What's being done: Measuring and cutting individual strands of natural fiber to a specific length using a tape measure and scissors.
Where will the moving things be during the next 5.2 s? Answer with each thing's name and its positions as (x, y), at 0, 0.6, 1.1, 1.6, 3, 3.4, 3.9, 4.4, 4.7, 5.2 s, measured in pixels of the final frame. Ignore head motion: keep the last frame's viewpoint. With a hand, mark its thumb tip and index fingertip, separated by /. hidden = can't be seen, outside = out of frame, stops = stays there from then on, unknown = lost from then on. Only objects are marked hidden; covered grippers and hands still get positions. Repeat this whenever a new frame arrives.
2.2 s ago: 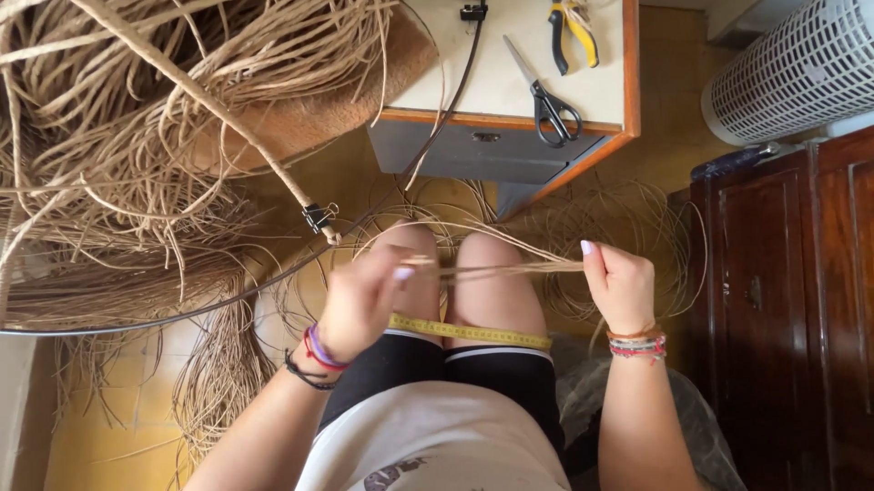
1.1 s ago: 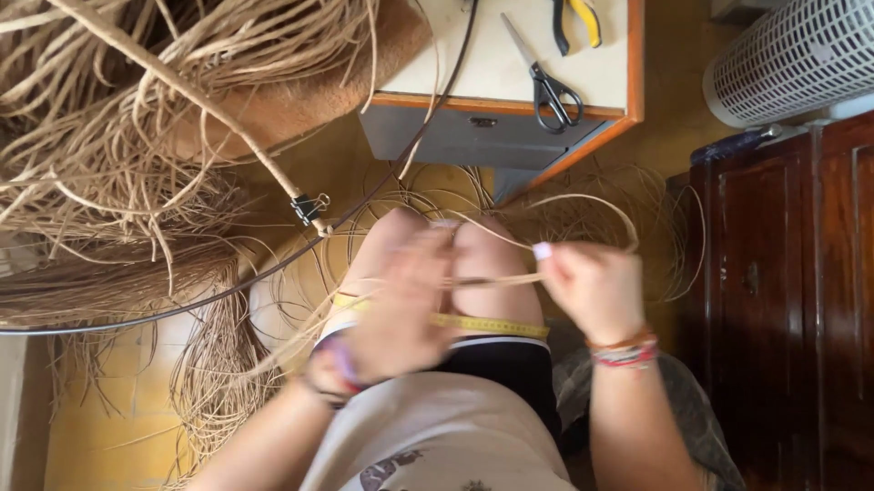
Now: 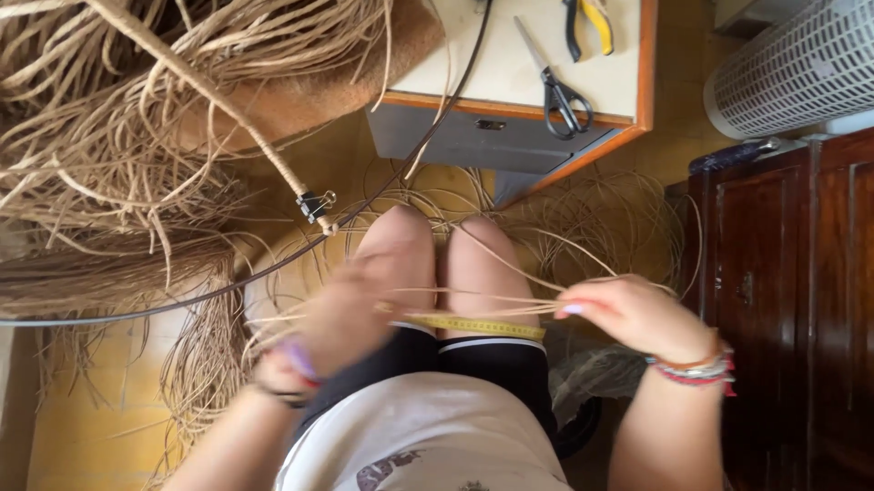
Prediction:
bunch of tan fiber strands: (478, 303) (479, 278) (489, 271) (497, 292) (492, 298) (491, 244) (514, 291) (466, 283) (486, 286) (482, 291)
left hand: (393, 302)/(386, 299) (372, 295)/(365, 294) (372, 299)/(398, 277) (506, 308)/(490, 279) (483, 341)/(495, 263) (343, 269)/(341, 262) (503, 304)/(497, 298) (391, 307)/(403, 291) (450, 296)/(440, 305) (487, 334)/(472, 264)
right hand: (571, 306)/(557, 311) (599, 295)/(582, 289) (596, 288)/(592, 294) (508, 304)/(509, 296) (514, 300)/(516, 293) (643, 244)/(646, 255) (529, 284)/(542, 285) (557, 294)/(540, 286) (539, 299)/(525, 288) (521, 296)/(508, 283)

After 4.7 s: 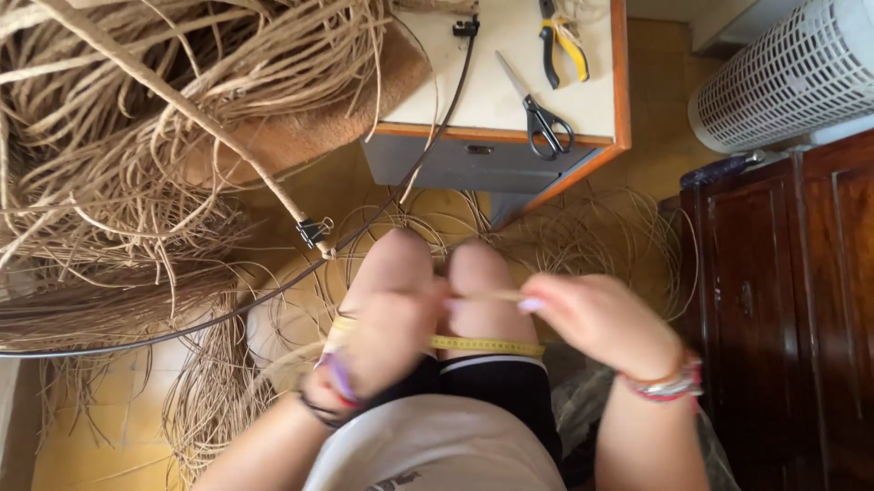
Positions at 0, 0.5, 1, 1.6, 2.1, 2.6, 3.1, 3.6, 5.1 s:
black-handled scissors: (534, 109) (534, 109) (534, 109) (534, 109) (534, 109) (534, 109) (541, 108) (533, 278) (539, 110)
bunch of tan fiber strands: (485, 296) (482, 301) (466, 282) (481, 290) (470, 309) (485, 297) (467, 250) (440, 230) (472, 254)
left hand: (450, 306)/(440, 316) (487, 342)/(471, 275) (358, 294)/(358, 290) (407, 306)/(407, 303) (475, 328)/(466, 309) (472, 330)/(474, 298) (459, 260)/(464, 264) (438, 238)/(439, 251) (471, 264)/(470, 290)
right hand: (537, 307)/(523, 297) (520, 305)/(506, 293) (581, 300)/(565, 293) (563, 301)/(548, 292) (484, 313)/(474, 305) (518, 297)/(495, 280) (551, 159)/(564, 118) (525, 320)/(520, 287) (547, 142)/(554, 125)

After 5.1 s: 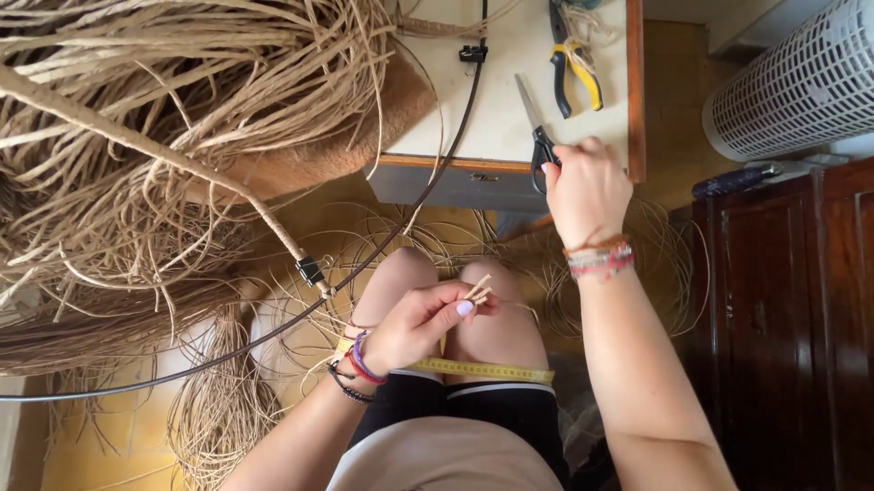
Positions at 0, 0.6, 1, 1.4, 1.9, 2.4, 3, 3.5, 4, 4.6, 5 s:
yellow tape measure: (457, 368) (457, 368) (457, 368) (457, 368) (457, 368) (457, 368) (457, 368) (457, 368) (457, 368) (441, 357) (454, 366)
bunch of tan fiber strands: (474, 293) (486, 306) (485, 301) (487, 327) (548, 282) (533, 276) (575, 286) (597, 225) hidden hidden hidden
long tan fiber strand: hidden hidden (545, 300) (597, 290) (613, 284) (637, 314) (759, 339) (750, 301) (611, 276) (427, 326) (463, 320)
left hand: (472, 304)/(471, 330) (472, 318)/(476, 339) (484, 310)/(496, 319) (473, 338)/(482, 351) (502, 322)/(514, 254) (544, 289)/(556, 272) (467, 274)/(467, 267) (605, 289)/(638, 277) (509, 279)/(528, 276) (424, 359)/(422, 350) (412, 382)/(425, 374)
right hand: (550, 169)/(556, 152) (506, 316)/(490, 329) (499, 305)/(483, 315) (561, 270)/(549, 278) (566, 298)/(551, 314) (590, 322)/(562, 314) (733, 316)/(731, 317) (680, 319)/(704, 308) (617, 316)/(613, 292) (452, 336)/(449, 331) (494, 333)/(491, 323)

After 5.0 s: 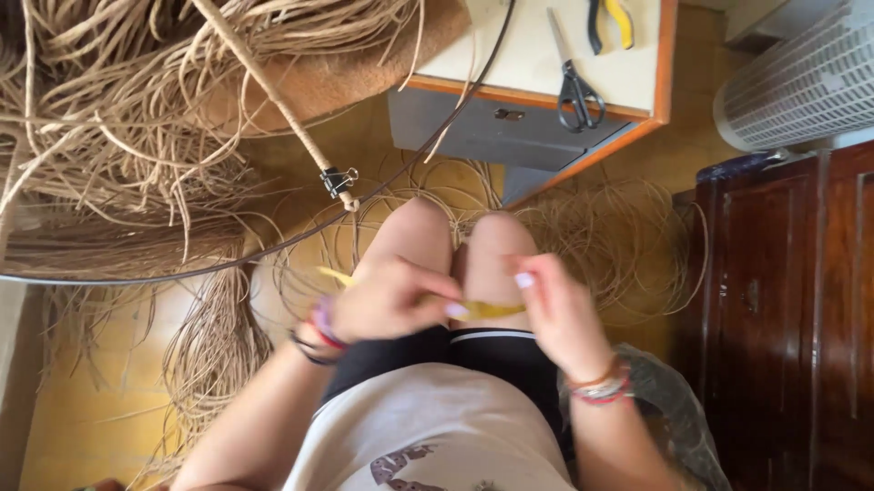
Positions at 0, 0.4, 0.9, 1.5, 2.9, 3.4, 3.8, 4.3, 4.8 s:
yellow tape measure: (481, 310) (494, 302) (496, 285) (461, 259) (479, 322) (475, 286) (476, 298) (506, 282) (500, 323)
long tan fiber strand: (494, 266) (511, 251) (484, 280) (449, 246) (483, 318) (476, 282) (480, 295) (509, 272) (507, 318)
left hand: (442, 315)/(456, 309) (451, 305)/(459, 298) (476, 308)/(465, 296) (455, 265)/(456, 245) (474, 325)/(480, 307) (376, 267)/(374, 267) (475, 299)/(479, 278) (404, 258)/(411, 254) (499, 306)/(501, 288)
right hand: (525, 281)/(522, 272) (544, 282)/(541, 275) (527, 284)/(516, 275) (491, 285)/(488, 288) (513, 325)/(503, 334) (589, 309)/(574, 317) (525, 307)/(513, 315) (619, 314)/(602, 318) (540, 324)/(533, 334)

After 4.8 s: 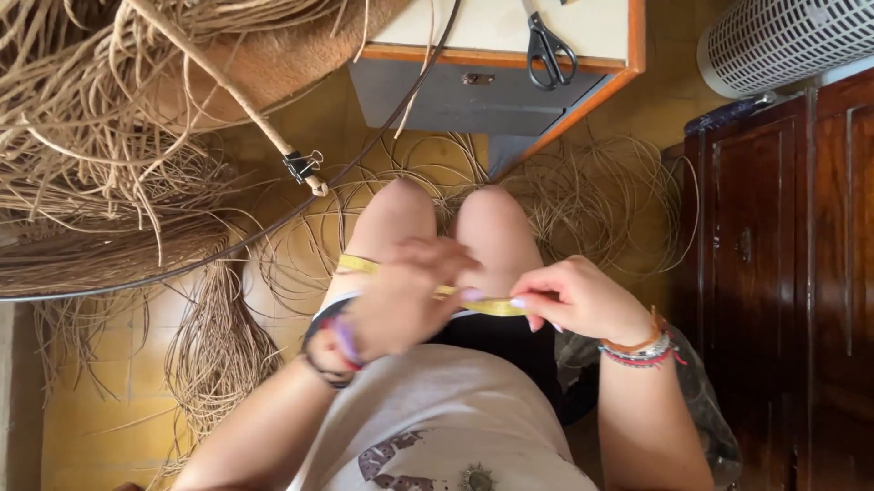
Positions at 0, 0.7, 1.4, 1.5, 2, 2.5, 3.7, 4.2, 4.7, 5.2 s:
yellow tape measure: (485, 304) (510, 283) (504, 287) (503, 288) (499, 297) (545, 291) (432, 298) stops
long tan fiber strand: (489, 299) (486, 279) (472, 282) (472, 282) (468, 293) (515, 290) (551, 246) (479, 250) (456, 230) (491, 268)
left hand: (478, 288)/(479, 270) (388, 267)/(385, 272) (344, 273)/(352, 264) (340, 275)/(350, 263) (341, 281)/(342, 288) (481, 295)/(496, 276) (558, 260)/(555, 254) (498, 266)/(496, 245) (322, 211)/(311, 212) (462, 278)/(475, 265)
right hand: (523, 301)/(518, 312) (593, 293)/(578, 295) (607, 307)/(592, 309) (611, 309)/(595, 309) (605, 315)/(582, 314) (596, 311)/(580, 313) (546, 266)/(529, 256) (501, 264)/(486, 288) (599, 258)/(586, 263) (508, 272)/(508, 272)

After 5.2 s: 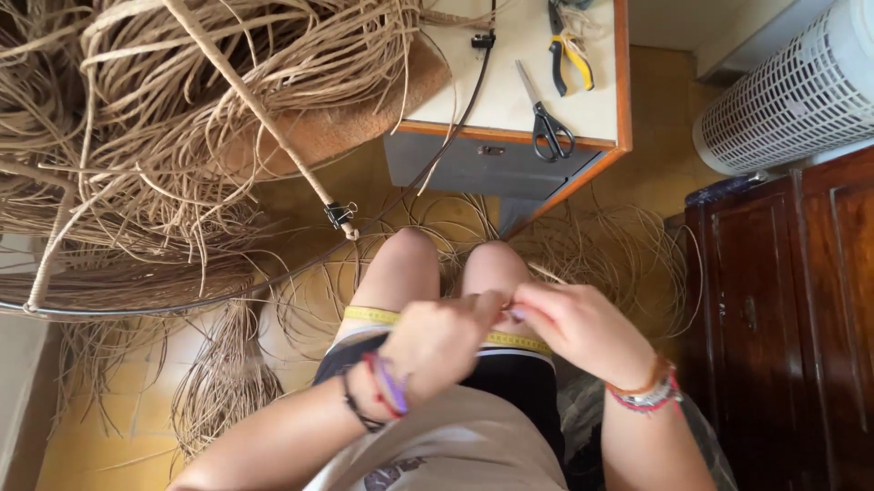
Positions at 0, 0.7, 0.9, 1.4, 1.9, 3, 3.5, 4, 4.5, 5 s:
long tan fiber strand: (505, 308) (489, 315) (487, 283) (496, 309) (499, 301) (456, 259) (486, 290) (510, 302) (499, 297) (463, 290)
left hand: (480, 316)/(492, 304) (498, 335)/(489, 315) (385, 305)/(395, 298) (469, 327)/(462, 326) (491, 311)/(488, 312) (392, 202)/(422, 230) (391, 249)/(293, 199) (453, 319)/(478, 297) (485, 351)/(495, 276) (374, 324)/(381, 299)
right hand: (519, 313)/(520, 313) (505, 319)/(485, 313) (602, 302)/(589, 294) (533, 311)/(520, 300) (516, 298)/(513, 302) (506, 302)/(490, 307) (582, 332)/(581, 336) (561, 310)/(557, 311) (504, 316)/(496, 318) (547, 306)/(538, 297)

